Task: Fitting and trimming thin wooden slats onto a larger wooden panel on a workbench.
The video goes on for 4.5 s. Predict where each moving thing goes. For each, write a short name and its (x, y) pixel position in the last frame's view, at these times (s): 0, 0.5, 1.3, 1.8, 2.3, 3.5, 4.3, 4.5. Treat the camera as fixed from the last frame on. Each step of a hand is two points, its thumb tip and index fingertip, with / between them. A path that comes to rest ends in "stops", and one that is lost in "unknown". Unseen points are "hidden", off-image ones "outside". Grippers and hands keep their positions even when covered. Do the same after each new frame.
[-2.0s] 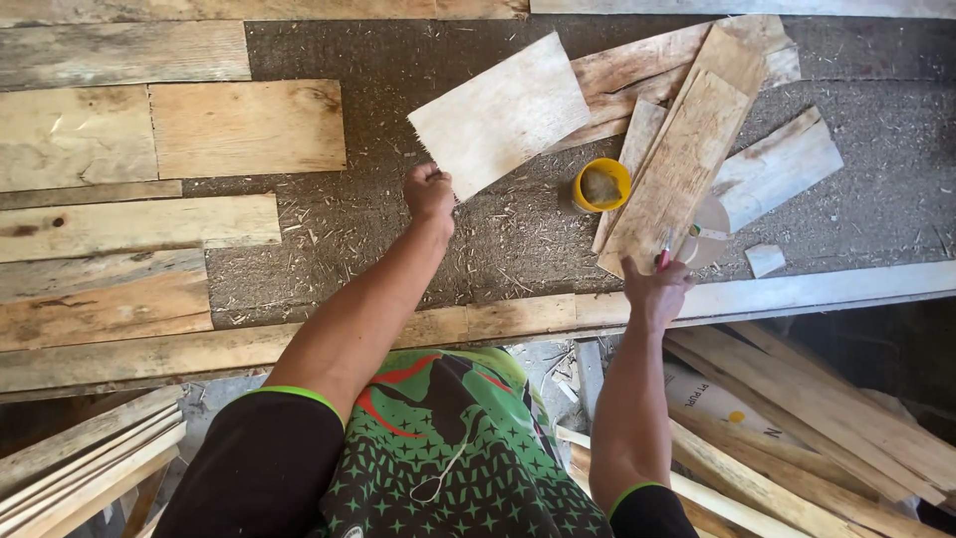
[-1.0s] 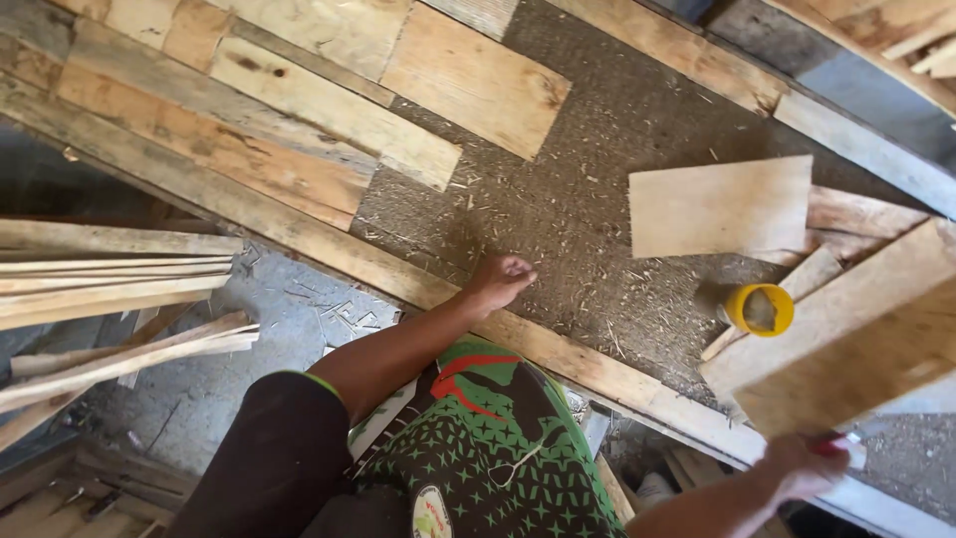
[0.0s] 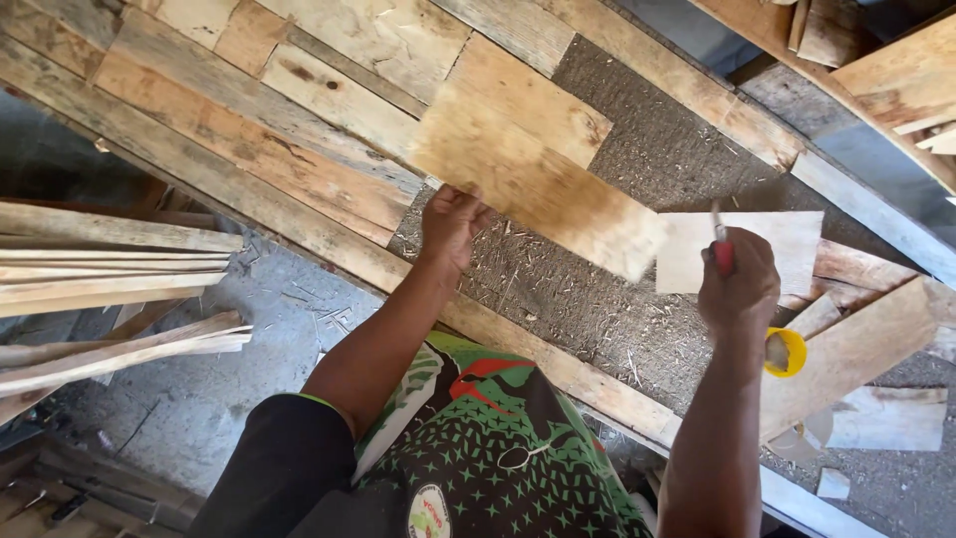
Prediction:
long tan wood slat with brown grain: (535, 184) (518, 157) (668, 207) (682, 198) (650, 173) (674, 114) (660, 117) (657, 118)
red utility knife: (723, 251) (707, 272) (722, 252) (703, 262) (691, 265) (701, 193) (692, 195) (692, 198)
left hand: (481, 186)/(479, 191) (449, 164)/(447, 163) (573, 180)/(571, 179) (526, 198)/(522, 175) (517, 157)/(511, 145) (571, 138)/(566, 107) stops
right hand: (709, 253)/(720, 245) (688, 261)/(694, 247) (689, 237)/(698, 239) (706, 237)/(719, 237) (698, 242)/(702, 236) (701, 172)/(713, 173) (690, 173)/(696, 175) (689, 175)/(692, 177)

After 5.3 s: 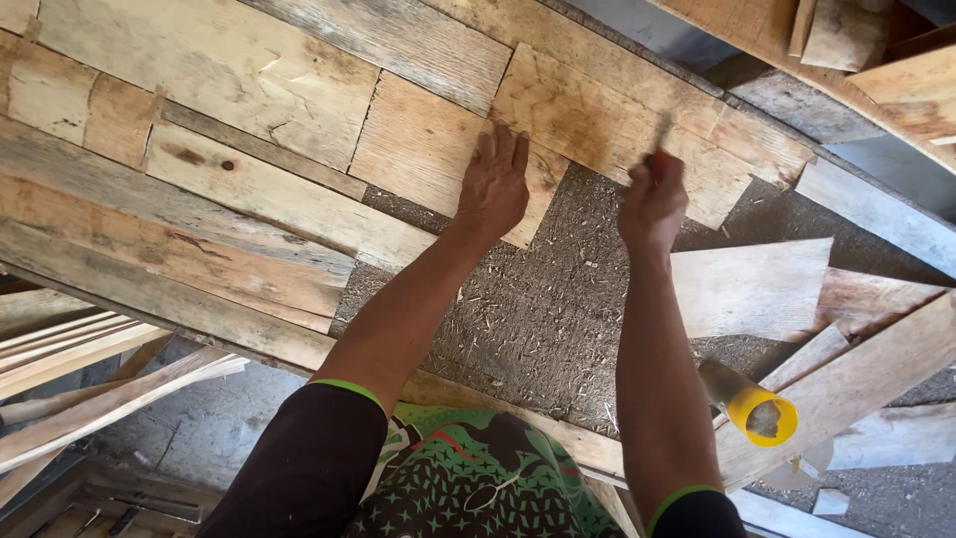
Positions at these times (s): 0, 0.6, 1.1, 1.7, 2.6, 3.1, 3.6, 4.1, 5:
long tan wood slat with brown grain: (618, 134) (629, 136) (629, 138) (628, 133) (645, 116) (594, 241) (573, 277) (577, 266) (583, 258)
red utility knife: (657, 163) (561, 71) (559, 70) (554, 66) (672, 72) (702, 198) (649, 202) (645, 189) (642, 197)
left hand: (515, 178)/(517, 132) (521, 181)/(520, 130) (525, 181)/(519, 128) (521, 179)/(520, 128) (613, 138)/(613, 141) (591, 186)/(583, 184) (561, 268)/(571, 238) (534, 344)/(570, 283) (533, 323)/(573, 278)
right hand: (646, 167)/(651, 161) (576, 85)/(568, 71) (579, 84)/(567, 69) (571, 84)/(563, 63) (681, 85)/(686, 60) (698, 205)/(711, 180) (650, 225)/(657, 189) (642, 220)/(649, 181) (643, 228)/(646, 189)

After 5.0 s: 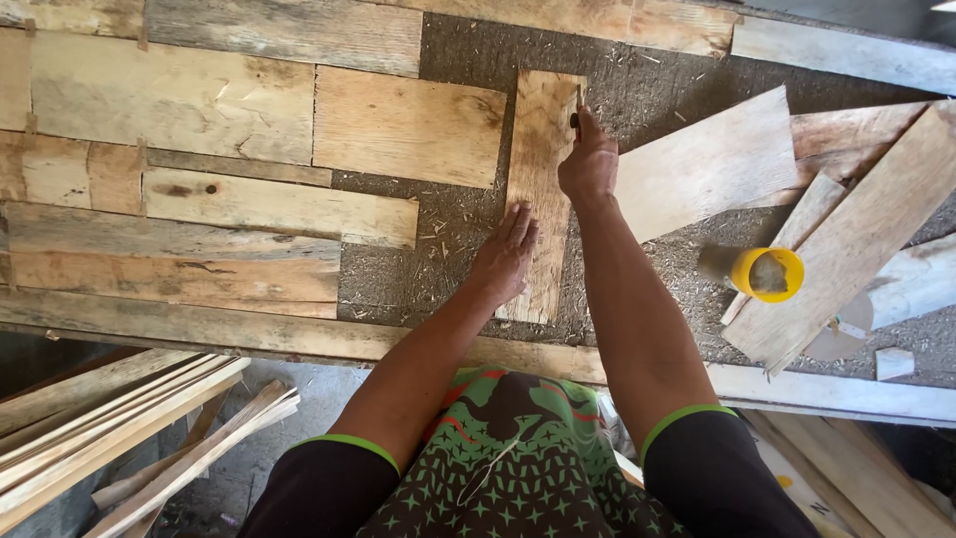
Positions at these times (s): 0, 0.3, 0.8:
red utility knife: (578, 123) (578, 130) (575, 144)
left hand: (513, 272)/(535, 217) (520, 284)/(536, 217) (521, 291)/(539, 221)
right hand: (588, 151)/(580, 115) (588, 157)/(581, 121) (586, 171)/(583, 137)

